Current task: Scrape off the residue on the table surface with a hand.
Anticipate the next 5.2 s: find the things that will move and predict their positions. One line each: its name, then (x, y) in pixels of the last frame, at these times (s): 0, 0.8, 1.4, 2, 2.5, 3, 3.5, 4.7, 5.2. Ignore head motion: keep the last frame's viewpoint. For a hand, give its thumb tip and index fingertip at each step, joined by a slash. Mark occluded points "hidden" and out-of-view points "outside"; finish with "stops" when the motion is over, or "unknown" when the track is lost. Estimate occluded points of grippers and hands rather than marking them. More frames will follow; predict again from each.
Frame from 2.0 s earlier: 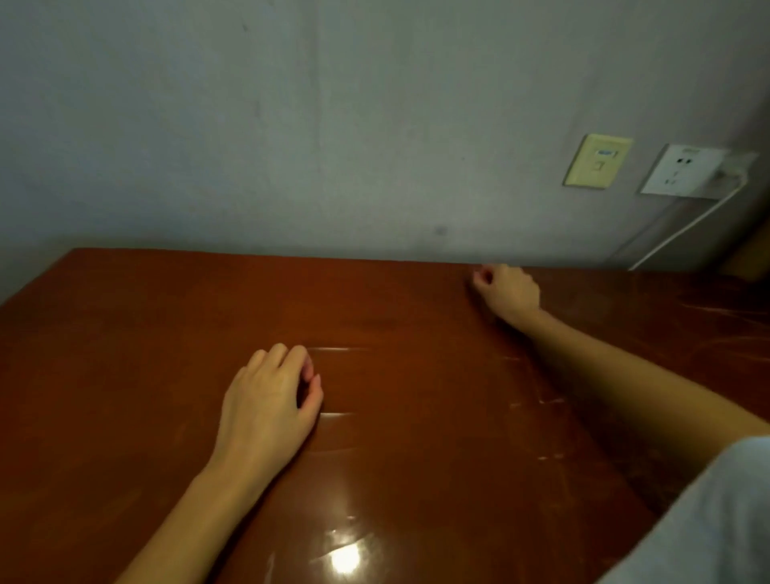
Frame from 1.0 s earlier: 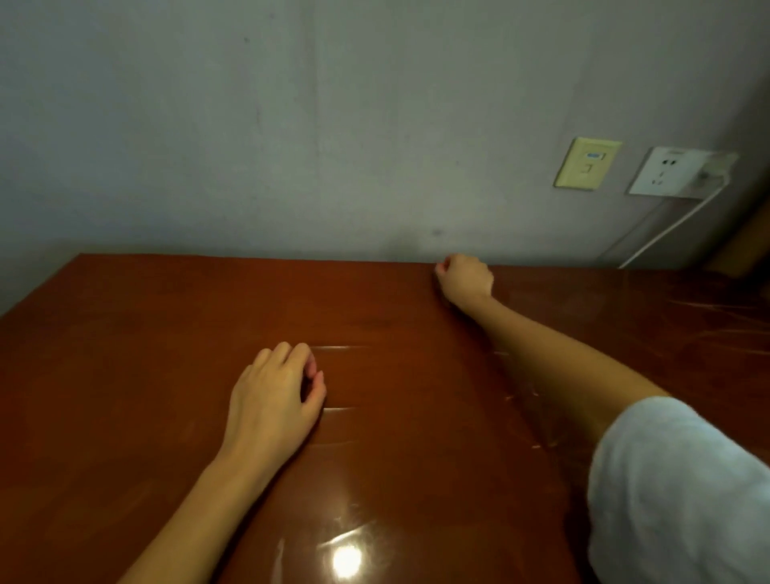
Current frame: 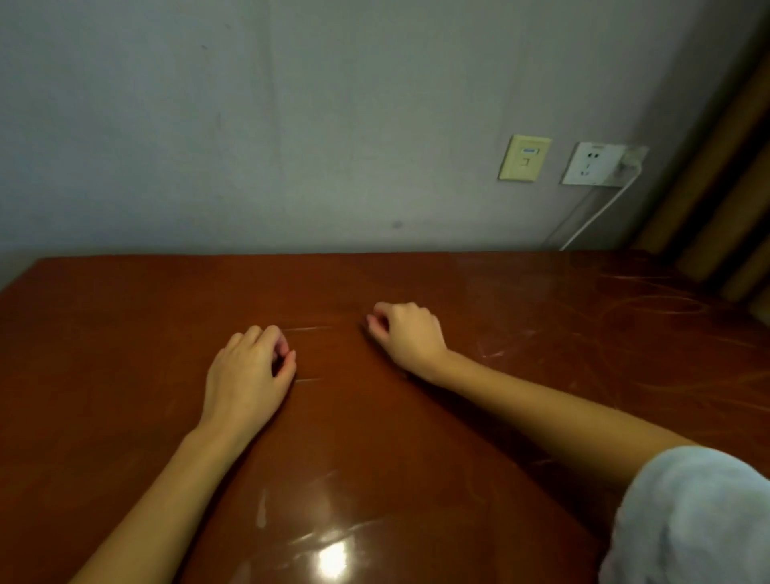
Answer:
small brown cloth: (372, 334) (404, 359) (453, 341) (525, 411) (423, 544) (470, 486) outside (582, 575) outside
left hand: (294, 350)/(287, 355) (298, 350)/(292, 355) (344, 370)/(336, 374) (353, 426)/(347, 429) (362, 566)/(348, 571) outside outside outside outside
right hand: (371, 315)/(380, 328) (403, 336)/(409, 347) (455, 312)/(458, 325) (514, 367)/(519, 387) (398, 496)/(402, 485) (464, 435)/(466, 439) outside (567, 509)/(563, 500) outside

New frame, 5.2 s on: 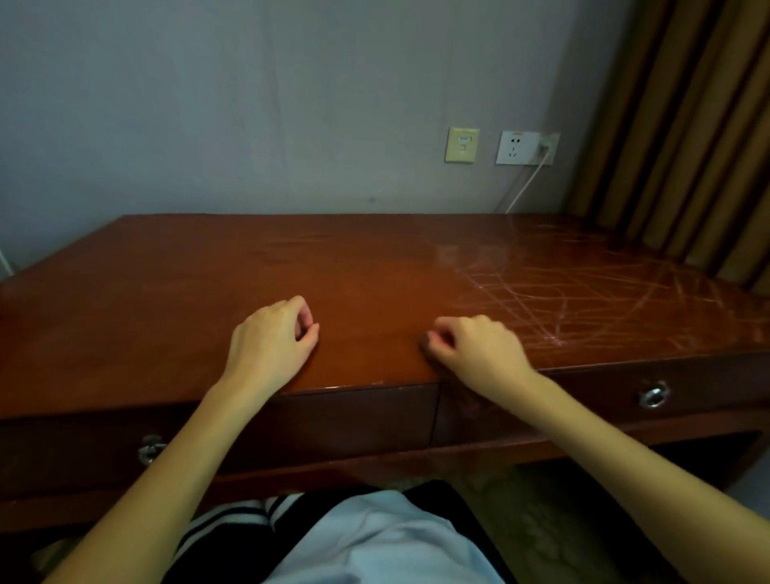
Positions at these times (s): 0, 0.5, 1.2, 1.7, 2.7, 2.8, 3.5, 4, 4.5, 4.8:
small brown cloth: (433, 358) (420, 346) (441, 319) (521, 350) (455, 300) (446, 317) (438, 291) (478, 270) (467, 278) (464, 259)
left hand: (318, 316)/(311, 322) (320, 316)/(312, 320) (323, 316)/(315, 320) (428, 302)/(423, 304) (409, 270)/(405, 269) (410, 268)/(406, 268) (402, 248)/(397, 249) (403, 244)/(399, 246) stops
right hand: (427, 331)/(433, 338) (397, 294)/(403, 303) (428, 277)/(434, 284) (501, 306)/(511, 324) (440, 259)/(446, 271) (422, 273)/(433, 286) (416, 254)/(425, 264) (469, 236)/(475, 249) (453, 252)/(463, 262) (460, 230)/(465, 241)

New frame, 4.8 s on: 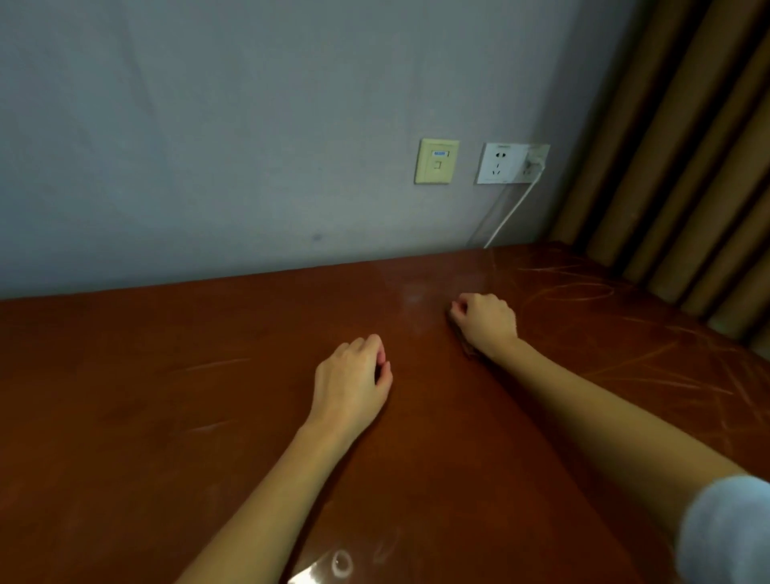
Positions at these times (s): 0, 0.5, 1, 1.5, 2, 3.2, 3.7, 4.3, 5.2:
small brown cloth: (464, 343) (477, 380) (404, 342) (468, 330) (412, 347) (380, 275) (416, 298) (392, 308) (432, 318)
left hand: (392, 353)/(387, 355) (390, 354)/(385, 357) (391, 354)/(385, 357) (390, 355)/(385, 356) (389, 358)/(384, 360) (371, 355)/(366, 356) (370, 348)/(367, 352) (370, 351)/(365, 354) (368, 355)/(365, 357)
right hand: (457, 302)/(462, 314) (455, 338)/(468, 353) (384, 300)/(392, 311) (453, 292)/(461, 305) (384, 316)/(400, 327) (378, 250)/(387, 255) (395, 275)/(405, 282) (368, 279)/(377, 287) (404, 291)/(418, 299)

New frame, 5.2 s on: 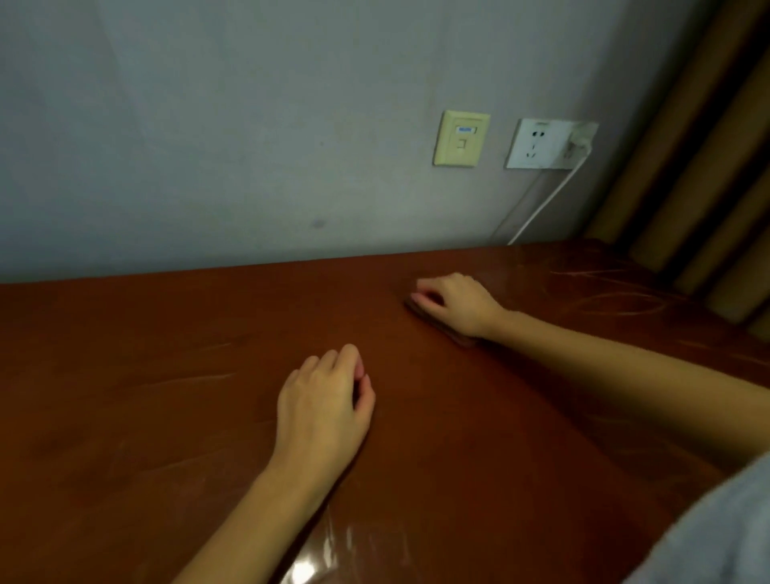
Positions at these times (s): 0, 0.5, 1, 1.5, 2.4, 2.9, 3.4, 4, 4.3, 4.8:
small brown cloth: (444, 329) (441, 284) (501, 327) (452, 359) (515, 450) (498, 353) (600, 422) (553, 522) (638, 448) outside
left hand: (363, 378)/(359, 382) (367, 370)/(362, 376) (365, 374)/(361, 379) (368, 373)/(361, 377) (368, 378)/(362, 380) (369, 376)/(363, 378) (368, 378)/(362, 380) (370, 380)/(364, 386) (435, 478)/(429, 484) (470, 577)/(462, 577)
right hand: (413, 295)/(429, 305) (432, 251)/(442, 262) (480, 291)/(493, 305) (427, 311)/(438, 326) (484, 390)/(503, 412) (487, 307)/(492, 323) (577, 364)/(584, 387) (514, 449)/(533, 473) (626, 391)/(625, 411) (474, 533)/(480, 534)

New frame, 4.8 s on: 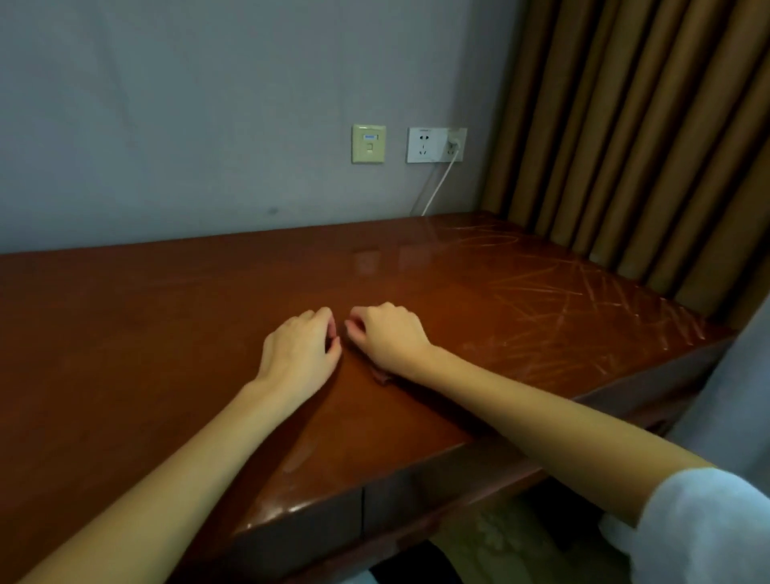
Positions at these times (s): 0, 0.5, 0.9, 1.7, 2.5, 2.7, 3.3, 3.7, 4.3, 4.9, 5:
small brown cloth: (378, 371) (435, 337) (474, 441) (492, 421) (485, 451) (547, 381) (485, 413) (559, 359) (591, 391) (559, 397) (596, 403)
left hand: (340, 330)/(335, 329) (379, 362)/(375, 363) (383, 365)/(378, 366) (385, 365)/(379, 364) (385, 365)/(379, 366) (385, 365)/(379, 366) (385, 366)/(381, 367) (387, 366)/(383, 367) (448, 315)/(444, 316) (466, 300)/(462, 299) (465, 300)/(462, 298)
right hand: (347, 318)/(357, 329) (424, 297)/(430, 304) (430, 375)/(448, 391) (447, 366)/(465, 388) (423, 388)/(453, 407) (506, 338)/(522, 354) (432, 372)/(459, 385) (521, 322)/(544, 340) (546, 337)/(571, 353) (521, 337)/(540, 353) (565, 339)/(581, 357)

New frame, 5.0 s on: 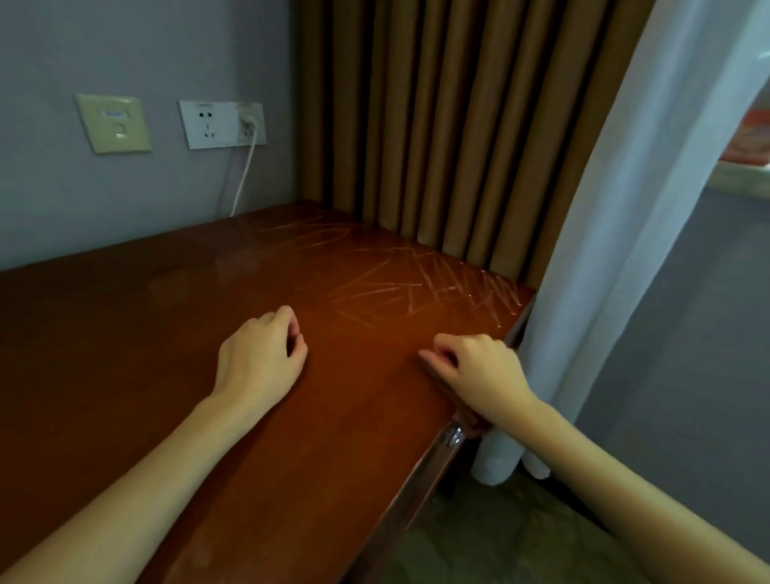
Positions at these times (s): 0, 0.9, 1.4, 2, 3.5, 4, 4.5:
small brown cloth: (463, 412) (475, 344) (403, 371) (372, 309) (367, 284) (307, 309) (291, 270)
left hand: (303, 330)/(300, 329) (302, 329)/(299, 326) (303, 328)/(297, 326) (303, 324)/(299, 324) (193, 303)/(188, 305) stops
right hand: (420, 350)/(439, 365) (449, 302)/(459, 317) (352, 337)/(376, 349) (337, 275)/(351, 287) (342, 256)/(353, 270) (266, 286)/(284, 295) (260, 240)/(271, 247)

